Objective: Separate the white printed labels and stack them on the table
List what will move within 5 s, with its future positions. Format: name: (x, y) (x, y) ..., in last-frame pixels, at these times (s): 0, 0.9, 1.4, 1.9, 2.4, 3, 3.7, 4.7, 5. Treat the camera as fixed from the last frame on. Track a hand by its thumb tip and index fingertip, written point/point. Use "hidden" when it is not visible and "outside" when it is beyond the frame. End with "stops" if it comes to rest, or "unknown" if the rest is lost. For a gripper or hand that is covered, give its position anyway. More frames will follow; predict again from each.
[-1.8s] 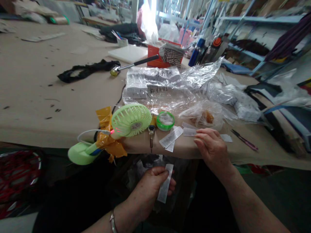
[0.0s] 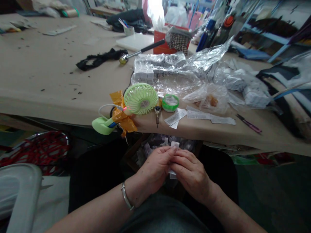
white printed label stack: (174, 155) (176, 169) (173, 158) (164, 155) (162, 158) (165, 164) (159, 160) (157, 137) (157, 133)
white printed label: hidden (224, 120) (221, 123) (165, 154) hidden hidden hidden hidden hidden
left hand: (183, 150)/(182, 153) (183, 157)/(183, 158) (179, 148)/(181, 148) (169, 145)/(167, 146) (168, 148)/(169, 149) (172, 154)/(175, 160) (166, 149)/(169, 154) (157, 139)/(162, 140) (155, 131)/(159, 135)
right hand: (176, 168)/(167, 167) (213, 132)/(218, 120) (221, 133)/(219, 132) (168, 162)/(165, 165) (167, 165)/(163, 167) (173, 160)/(163, 149) (166, 153)/(162, 142) (159, 136)/(159, 139) (159, 132)/(159, 133)

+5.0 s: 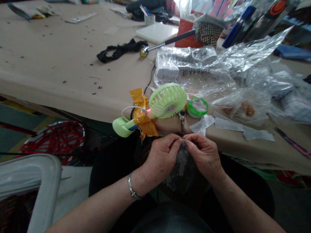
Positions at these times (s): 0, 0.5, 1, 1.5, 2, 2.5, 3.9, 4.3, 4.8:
white printed label stack: hidden hidden hidden (202, 124) (202, 126) (206, 159) (203, 170) (201, 168) (201, 168)
white printed label: hidden hidden hidden hidden hidden hidden hidden (268, 132) (259, 138)
left hand: (181, 141)/(185, 145) (180, 139)/(184, 143) (179, 136)/(183, 141) (175, 146)/(179, 145) (182, 154)/(186, 154) (208, 144)/(212, 149) (213, 155)/(213, 157) (207, 154)/(208, 154) (205, 154)/(207, 154)
right hand: (185, 142)/(184, 142) (186, 139)/(183, 140) (185, 137)/(184, 138) (205, 143)/(202, 139) (207, 135)/(203, 133) (212, 167)/(205, 166) (205, 175)/(200, 178) (237, 153)/(245, 137) (259, 151)/(256, 146)

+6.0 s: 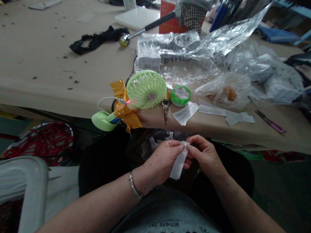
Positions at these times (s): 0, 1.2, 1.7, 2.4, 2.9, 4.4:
white printed label stack: (179, 161) (175, 165) (171, 161) (168, 146) (165, 133) (163, 132)
left hand: (188, 146)/(193, 151) (189, 156)/(187, 163) (185, 154)/(185, 157) (174, 148)/(174, 158) (164, 134)/(168, 137) (159, 134)/(163, 139)
right hand: (186, 146)/(188, 146) (179, 156)/(175, 142) (178, 154)/(174, 142) (170, 143)/(172, 146) (167, 133)/(167, 135) (174, 136)/(174, 136)

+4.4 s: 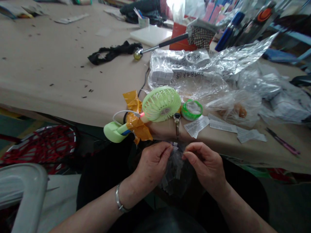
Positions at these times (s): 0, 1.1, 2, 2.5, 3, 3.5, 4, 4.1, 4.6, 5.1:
white printed label stack: hidden (197, 161) (202, 168) (199, 170) (195, 169) (192, 172) (190, 170) (190, 170) (191, 176) (189, 174)
white printed label: hidden hidden hidden (260, 135) (255, 138) (204, 169) (196, 170) hidden hidden hidden
left hand: (171, 149)/(174, 154) (205, 147)/(207, 150) (207, 155)/(209, 156) (207, 156)/(209, 158) (202, 157)/(203, 159) (200, 157)/(202, 158) (198, 157)/(199, 159) (199, 155)/(200, 159) (201, 160)/(206, 168) (202, 164)/(201, 170)
right hand: (187, 152)/(186, 152) (213, 155)/(211, 141) (205, 172)/(200, 176) (208, 175)/(204, 170) (244, 149)/(243, 141) (202, 179)/(195, 178) (196, 177)/(188, 177) (195, 178)/(188, 176) (200, 160)/(200, 158) (197, 161)/(193, 152)

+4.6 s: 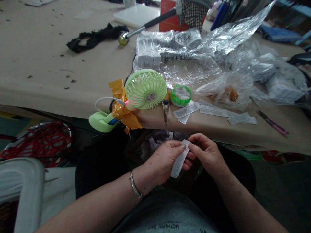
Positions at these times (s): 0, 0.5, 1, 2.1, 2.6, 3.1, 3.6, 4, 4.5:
white printed label stack: (180, 160) (177, 159) (176, 160) (172, 158) (168, 143) (167, 133) (166, 129) (166, 128) (162, 133)
left hand: (189, 145)/(194, 152) (189, 149)/(189, 154) (190, 150)/(189, 155) (183, 147)/(183, 153) (174, 145)/(176, 155) (163, 133)/(168, 137) (163, 130)/(167, 136) (162, 128)/(167, 135) (158, 136)/(163, 142)
right hand: (188, 145)/(189, 143) (185, 146)/(182, 138) (184, 149)/(181, 134) (182, 145)/(179, 140) (171, 140)/(172, 144) (168, 132)/(168, 136) (169, 130)/(168, 133) (168, 128)/(168, 131) (177, 134)/(176, 133)

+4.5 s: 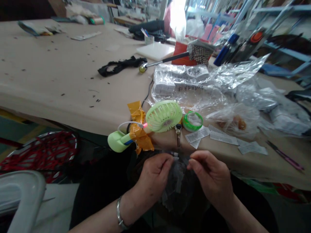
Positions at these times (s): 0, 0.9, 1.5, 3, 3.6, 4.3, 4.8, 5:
white printed label stack: (197, 135) (198, 137) (201, 165) (205, 165) (194, 183) (198, 183) (193, 182) (194, 185)
white printed label: hidden hidden hidden (227, 137) (226, 139) (203, 183) hidden hidden
left hand: (171, 159)/(176, 166) (174, 169)/(179, 170) (207, 154)/(209, 159) (201, 159)/(209, 166) (201, 168)/(204, 170) (205, 168)/(206, 170) (200, 168)/(201, 168) (201, 171)/(201, 171)
right hand: (191, 160)/(191, 159) (199, 152)/(195, 143) (208, 176)/(202, 177) (211, 176)/(205, 174) (216, 153)/(217, 142) (203, 192)/(198, 195) (233, 165)/(242, 149) (241, 161)/(243, 149)

